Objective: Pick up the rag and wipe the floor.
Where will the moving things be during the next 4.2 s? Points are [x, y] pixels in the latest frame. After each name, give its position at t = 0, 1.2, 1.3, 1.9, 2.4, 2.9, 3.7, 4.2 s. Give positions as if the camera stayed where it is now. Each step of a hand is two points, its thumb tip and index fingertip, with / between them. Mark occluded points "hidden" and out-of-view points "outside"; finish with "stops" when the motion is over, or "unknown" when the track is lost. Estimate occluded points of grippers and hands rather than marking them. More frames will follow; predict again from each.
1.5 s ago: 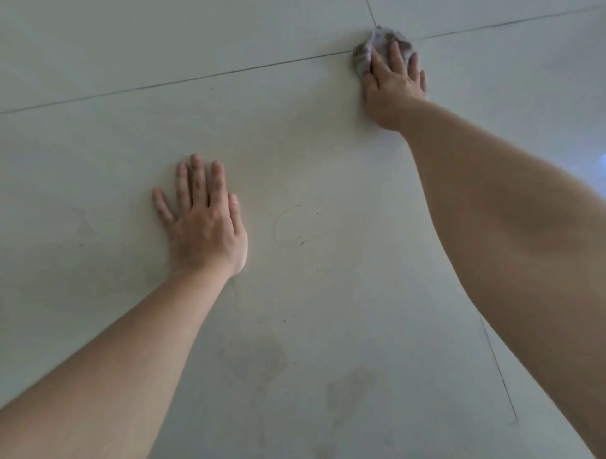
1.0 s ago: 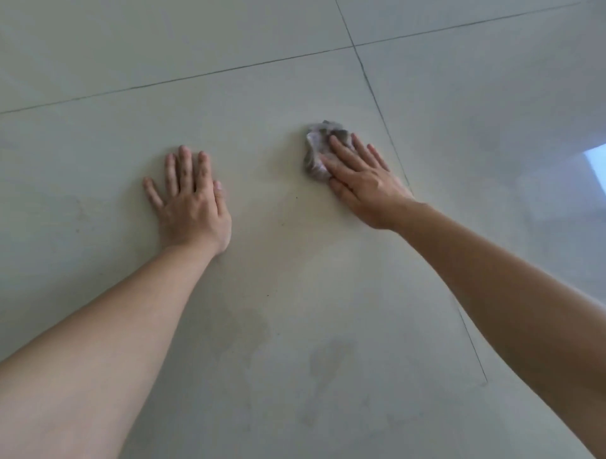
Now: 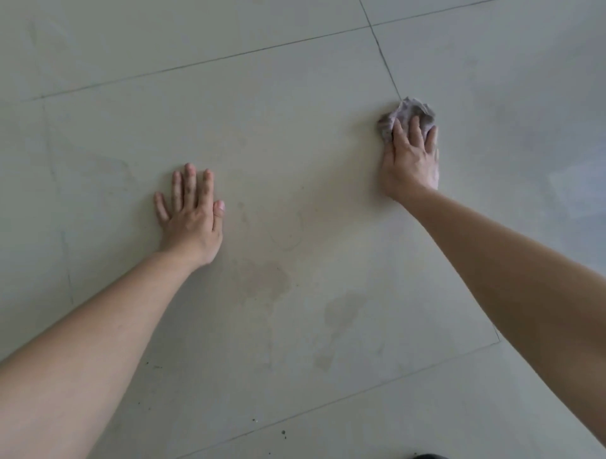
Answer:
small grey rag: [407, 121] [316, 323] [374, 275] [343, 359] [309, 336] [302, 281] [151, 252] [220, 347]
left hand: [216, 201]/[203, 171] [266, 252]/[262, 222] [266, 254]/[262, 226] [273, 299]/[268, 267] [201, 309]/[194, 277] [153, 317]/[150, 285] [21, 343]/[39, 310] [98, 296]/[100, 272]
right hand: [389, 140]/[396, 118] [349, 351]/[314, 328] [392, 313]/[370, 281] [376, 397]/[345, 368] [324, 381]/[300, 344] [329, 304]/[303, 275] [154, 284]/[140, 252] [251, 373]/[226, 353]

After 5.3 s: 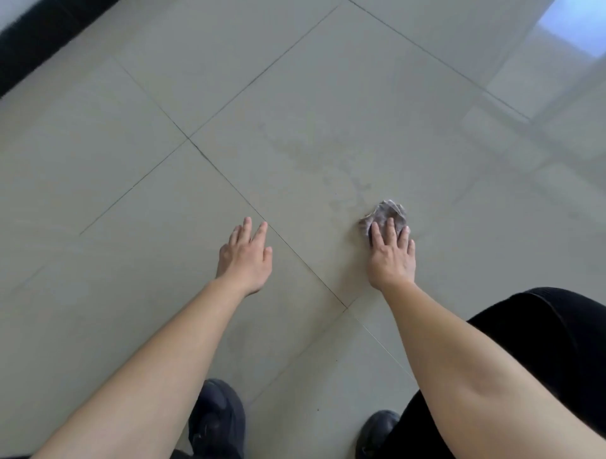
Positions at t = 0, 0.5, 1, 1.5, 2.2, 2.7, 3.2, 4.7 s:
small grey rag: [384, 221] [307, 270] [335, 213] [357, 171] [310, 207] [395, 163] [509, 122] [359, 120]
left hand: [266, 243]/[260, 217] [268, 228]/[264, 207] [251, 224]/[259, 208] [244, 217]/[250, 199] [249, 215]/[250, 200] [309, 214]/[304, 193] [358, 187]/[358, 163] [276, 164]/[268, 149]
right hand: [381, 258]/[378, 220] [329, 294]/[311, 278] [333, 246]/[328, 216] [348, 196]/[354, 170] [326, 231]/[306, 207] [401, 196]/[389, 168] [508, 157]/[498, 124] [371, 141]/[353, 124]

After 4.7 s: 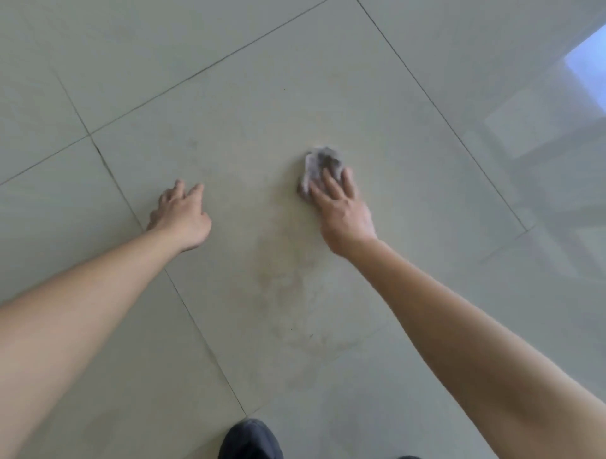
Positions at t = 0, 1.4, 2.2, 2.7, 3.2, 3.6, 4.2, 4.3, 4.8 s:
small grey rag: [321, 174] [146, 252] [135, 174] [90, 153] [252, 128] [294, 205] [370, 69] [345, 55] [304, 11]
left hand: [198, 208]/[195, 182] [102, 246]/[83, 212] [95, 222]/[98, 192] [91, 222]/[96, 191] [91, 221]/[98, 190] [96, 215]/[100, 191] [186, 121]/[180, 98] [210, 120]/[203, 95] [230, 137]/[222, 113]
right hand: [330, 206]/[314, 176] [179, 267]/[155, 263] [168, 174]/[141, 175] [124, 167]/[89, 159] [252, 158]/[250, 136] [310, 238]/[293, 206] [359, 98]/[362, 77] [333, 85]/[334, 63] [304, 29]/[299, 14]

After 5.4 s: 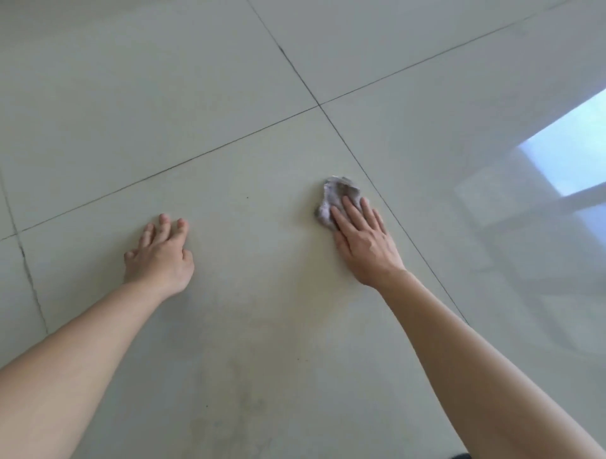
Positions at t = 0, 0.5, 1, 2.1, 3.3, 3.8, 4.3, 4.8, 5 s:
small grey rag: [339, 202] [403, 299] [453, 307] [496, 302] [521, 221] [413, 247] [409, 199] [474, 152] [375, 171]
left hand: [181, 248]/[179, 220] [351, 229]/[356, 202] [362, 274]/[367, 248] [363, 339]/[359, 310] [391, 249]/[383, 220] [361, 239]/[355, 208] [345, 211]/[338, 178] [341, 185]/[332, 155] [318, 165]/[307, 128]
right hand: [339, 230]/[336, 207] [393, 329]/[394, 299] [431, 334]/[438, 303] [500, 334]/[486, 299] [521, 247]/[507, 223] [431, 280]/[409, 263] [410, 227]/[392, 204] [464, 168]/[454, 151] [387, 195]/[366, 184]

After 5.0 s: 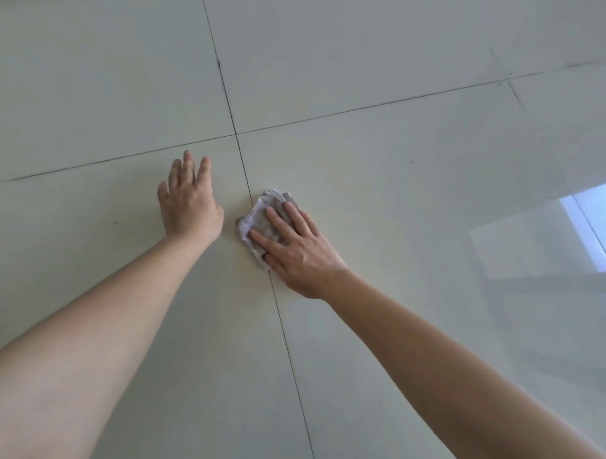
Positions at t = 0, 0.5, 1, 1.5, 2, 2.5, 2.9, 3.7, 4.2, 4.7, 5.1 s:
small grey rag: [268, 225] [324, 147] [426, 123] [471, 172] [422, 137] [534, 98] [556, 157] outside [594, 278] [469, 340] [601, 344]
left hand: [204, 204]/[200, 160] [217, 210]/[220, 170] [216, 204]/[221, 166] [302, 185]/[286, 164] [405, 193]/[382, 159] [406, 193]/[384, 158] [401, 196]/[382, 161] [402, 195]/[380, 161] [406, 195]/[383, 160] [471, 257]/[474, 229] [472, 257]/[473, 229]
right hand: [269, 258]/[260, 236] [309, 166]/[310, 143] [408, 139]/[417, 120] [460, 191]/[459, 167] [416, 151]/[411, 129] [511, 109]/[520, 93] [539, 173]/[544, 153] [583, 254]/[587, 233] [586, 299]/[580, 272] [490, 376]/[463, 350] [582, 370]/[582, 336]

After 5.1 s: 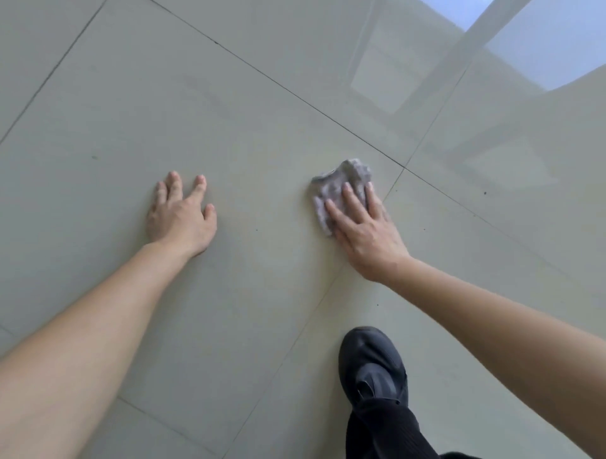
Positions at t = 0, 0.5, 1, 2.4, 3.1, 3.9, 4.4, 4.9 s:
small grey rag: [341, 194] [424, 150] [268, 188] [195, 291] hidden hidden hidden hidden
left hand: [208, 204]/[198, 175] [204, 203]/[197, 173] [173, 209]/[176, 185] [89, 430]/[75, 371] unknown
right hand: [337, 227]/[329, 197] [416, 171]/[414, 146] [295, 211]/[268, 193] [236, 324]/[187, 273] unknown

